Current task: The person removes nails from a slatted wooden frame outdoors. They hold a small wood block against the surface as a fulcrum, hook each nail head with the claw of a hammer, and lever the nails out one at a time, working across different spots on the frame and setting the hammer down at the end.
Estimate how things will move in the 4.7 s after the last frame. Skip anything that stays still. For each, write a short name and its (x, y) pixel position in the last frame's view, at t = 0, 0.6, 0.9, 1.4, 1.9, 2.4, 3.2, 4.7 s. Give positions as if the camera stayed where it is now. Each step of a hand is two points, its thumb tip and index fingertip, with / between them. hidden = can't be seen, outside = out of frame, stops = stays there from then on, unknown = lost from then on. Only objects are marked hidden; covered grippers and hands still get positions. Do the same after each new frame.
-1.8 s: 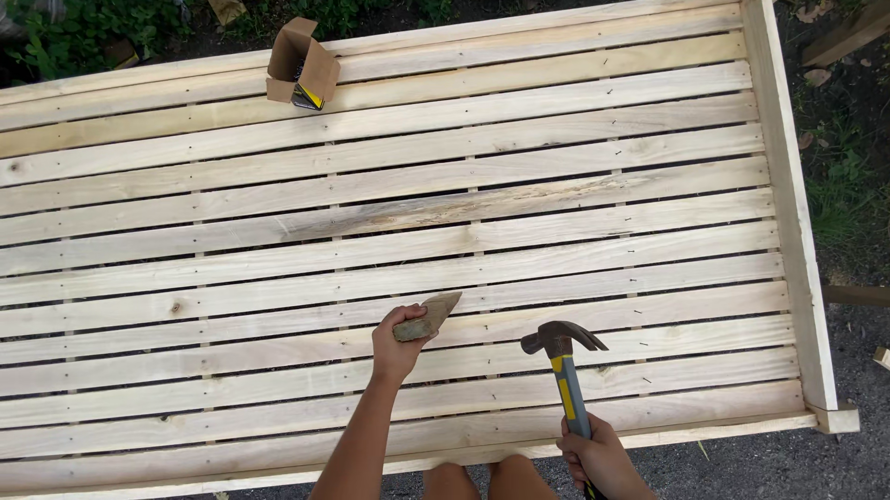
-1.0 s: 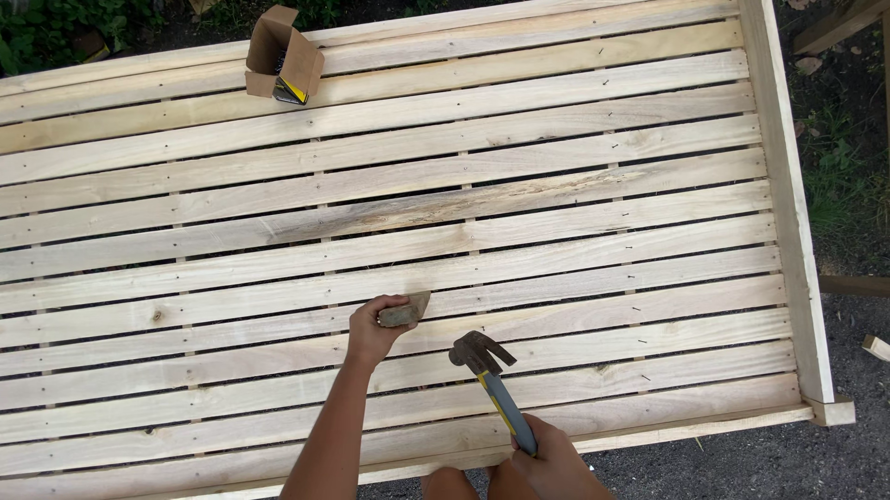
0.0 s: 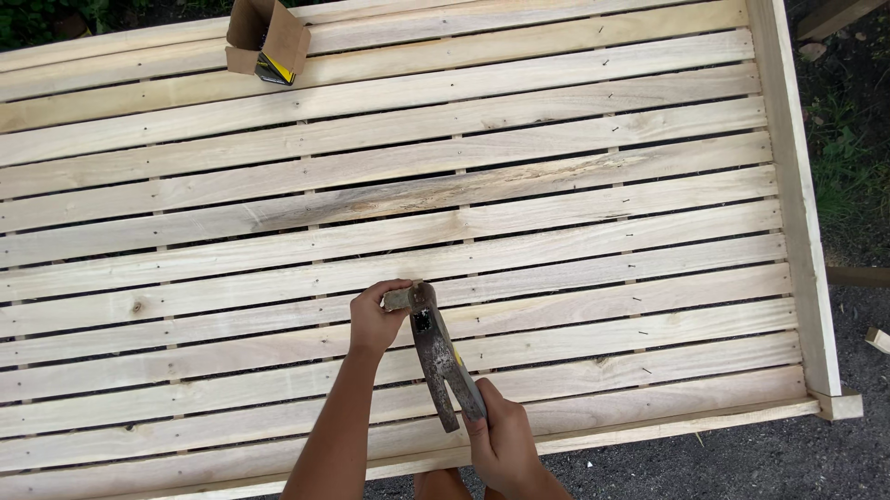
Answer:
claw hammer with yellow and grey handle: (460, 382) (459, 374) (455, 378) (545, 393) (539, 393) (434, 416) (547, 362) (518, 326)
left hand: (415, 297)/(415, 271) (421, 295)/(420, 272) (422, 300)/(418, 277) (427, 295)/(418, 279) (430, 305)/(424, 285) (423, 306)/(422, 286) (432, 306)/(418, 291) (429, 292)/(418, 278)
right hand: (463, 392)/(464, 403) (463, 390)/(465, 408) (455, 393)/(451, 405) (548, 413)/(523, 429) (540, 406)/(518, 420) (444, 436)/(443, 438) (543, 365)/(535, 383) (514, 326)/(510, 347)

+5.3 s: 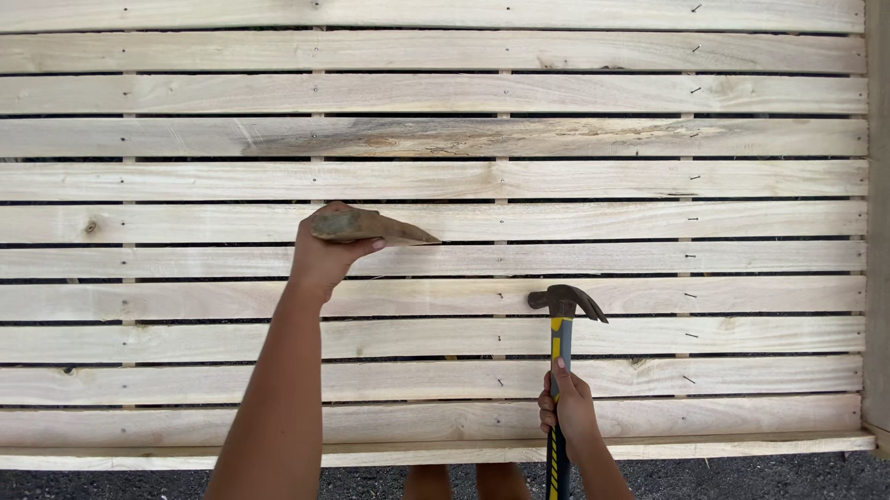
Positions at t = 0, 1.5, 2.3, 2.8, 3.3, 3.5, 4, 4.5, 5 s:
claw hammer with yellow and grey handle: (560, 364) (574, 428) (496, 431) (495, 414) (486, 426) (490, 447) (542, 453) (574, 394) (549, 388)
pointed wooden wedge block: (373, 228) (432, 299) (476, 309) (476, 305) (470, 304) (470, 305) (473, 301) (477, 294) (475, 307)
left hand: (383, 245)/(367, 228) (442, 310)/(436, 291) (490, 307)/(478, 294) (473, 288)/(475, 290) (477, 304)/(474, 294) (480, 304)/(474, 295) (495, 301)/(483, 289) (491, 299)/(487, 279) (491, 312)/(484, 294)
right hand: (561, 356)/(549, 388) (567, 439)/(562, 469) (493, 467)/(498, 472) (499, 434)/(505, 460) (490, 450)/(494, 471) (504, 480)/(502, 474) (536, 475)/(527, 454) (574, 411)/(556, 436) (549, 393)/(537, 422)

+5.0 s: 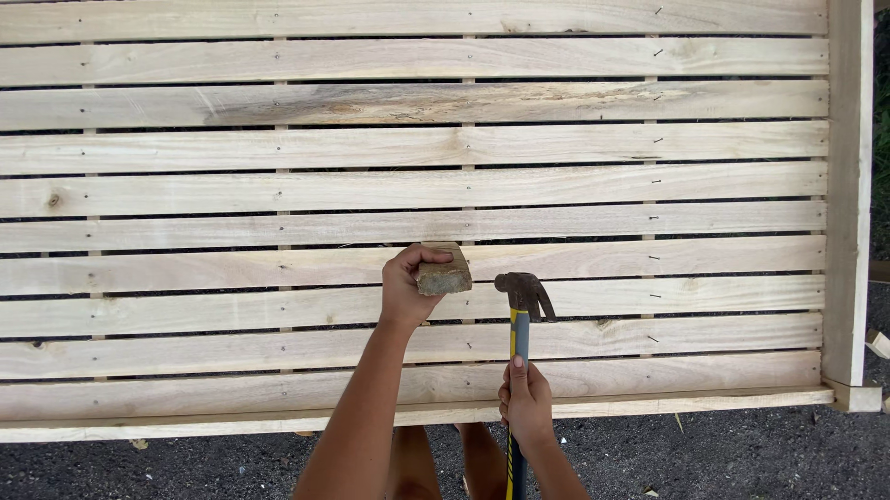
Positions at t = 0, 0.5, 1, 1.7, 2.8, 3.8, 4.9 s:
claw hammer with yellow and grey handle: (519, 350) (501, 346) (502, 348) (506, 327) (522, 323) (537, 304) (533, 275)
pointed wooden wedge block: (444, 271) (443, 268) (449, 269) (447, 269) (439, 240) (428, 221) (320, 220)
left hand: (460, 276)/(452, 258) (455, 277)/(449, 256) (459, 279)/(453, 256) (459, 280)/(453, 256) (426, 253)/(434, 234) (417, 239)/(423, 223) (382, 220)/(314, 207)
right hand: (518, 355)/(508, 383) (497, 356)/(487, 378) (492, 343)/(479, 362) (506, 318)/(493, 342) (513, 330)/(535, 335) (532, 311)/(537, 329) (531, 276)/(523, 305)

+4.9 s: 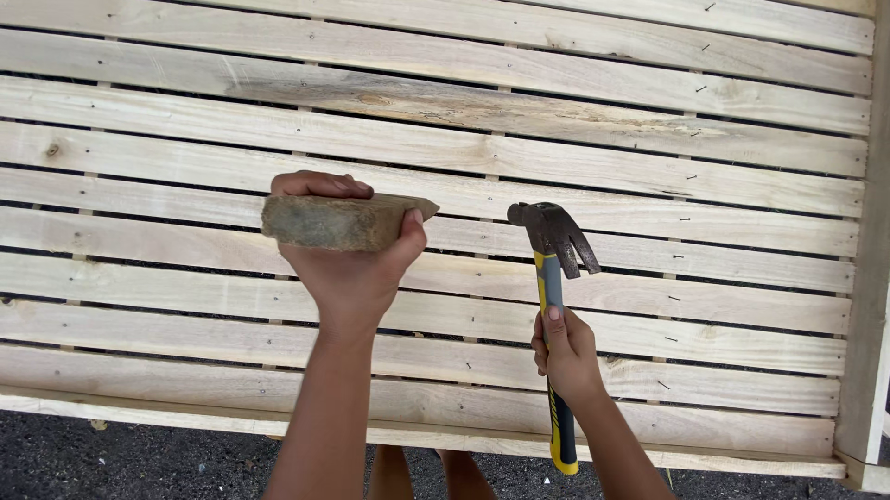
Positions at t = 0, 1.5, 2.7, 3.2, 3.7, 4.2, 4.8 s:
claw hammer with yellow and grey handle: (553, 308) (531, 218) (525, 237) (551, 442) outside outside (425, 497)
pointed wooden wedge block: (348, 221) (353, 252) (311, 303) (321, 382) (346, 404) (387, 305) (426, 329)
left hand: (413, 229)/(344, 205) (389, 267)/(343, 244) (330, 314)/(277, 297) (352, 383)/(304, 369) (376, 395)/(331, 382) (422, 301)/(379, 278) (460, 320)/(422, 307)
right hand: (552, 310)/(539, 338) (534, 188)/(520, 228) (502, 213)/(512, 220) (511, 464)/(524, 457) outside outside outside

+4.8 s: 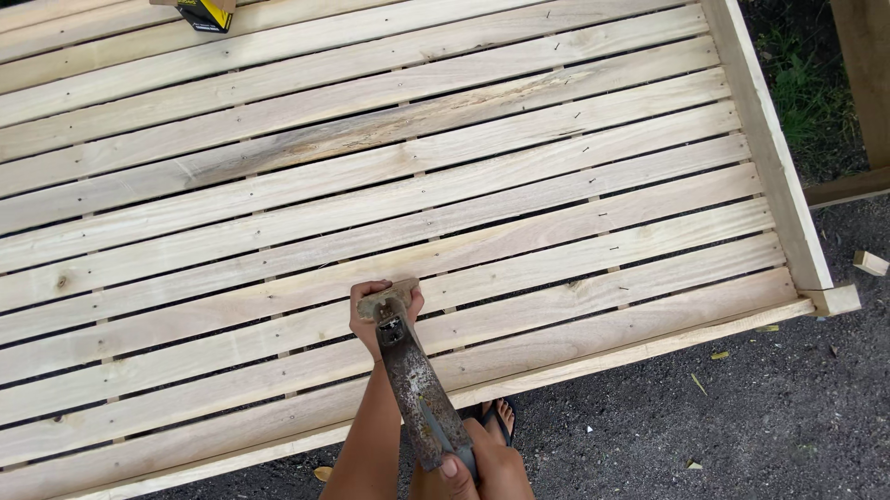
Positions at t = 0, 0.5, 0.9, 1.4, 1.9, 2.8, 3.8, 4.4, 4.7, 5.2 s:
claw hammer with yellow and grey handle: (434, 424) (418, 431) (557, 386) (652, 412) (599, 383) (433, 424) (433, 392) (427, 418) (448, 397) (534, 391)
pointed wooden wedge block: (392, 294) (389, 303) (441, 297) (519, 308) (362, 282) (396, 295) stops
left hand: (418, 277)/(383, 278) (421, 293)/(388, 290) (485, 297)/(442, 283) (572, 319)/(531, 296) (389, 268)/(346, 257) (418, 279)/(385, 283) (419, 290)/(385, 289) (420, 292)/(387, 293) (421, 291)/(388, 290) (427, 289)/(395, 288)
right hand: (442, 446)/(452, 431) (433, 474)/(450, 462) (521, 421)/(531, 427) (596, 449)/(610, 442) (564, 429)/(574, 421) (427, 435)/(441, 420) (441, 415)/(451, 430) (438, 421)/(441, 412) (458, 428)/(454, 425) (530, 401)/(528, 423)

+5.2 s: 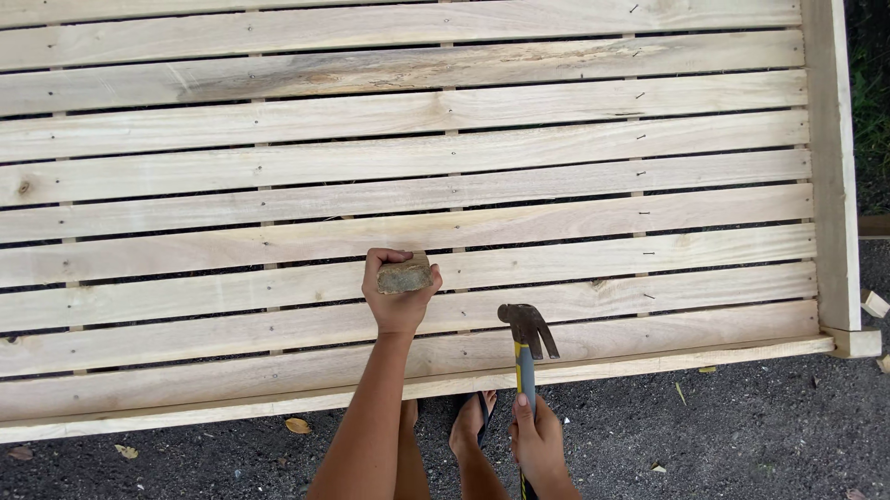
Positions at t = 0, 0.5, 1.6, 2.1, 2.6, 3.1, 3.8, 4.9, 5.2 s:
claw hammer with yellow and grey handle: (526, 386) (494, 346) (522, 325) (504, 368) (508, 362) (516, 266) (519, 249) (463, 205) (458, 195)
pointed wooden wedge block: (403, 275) (416, 270) (422, 260) (424, 267) (428, 269) (441, 270) (327, 260) (323, 265) (322, 267)
left hand: (439, 268)/(405, 262) (416, 273)/(409, 258) (418, 260)/(410, 247) (435, 280)/(413, 254) (435, 278)/(418, 255) (434, 286)/(427, 254) (305, 241)/(276, 253) (303, 252)/(276, 260) (302, 256)/(275, 261)
right hand: (521, 396)/(514, 416) (483, 333)/(490, 349) (520, 318)/(510, 342) (502, 368)/(496, 395) (493, 386)/(502, 350) (537, 265)/(510, 260) (532, 197)/(543, 201) (457, 149)/(468, 148) (444, 133)/(456, 137)

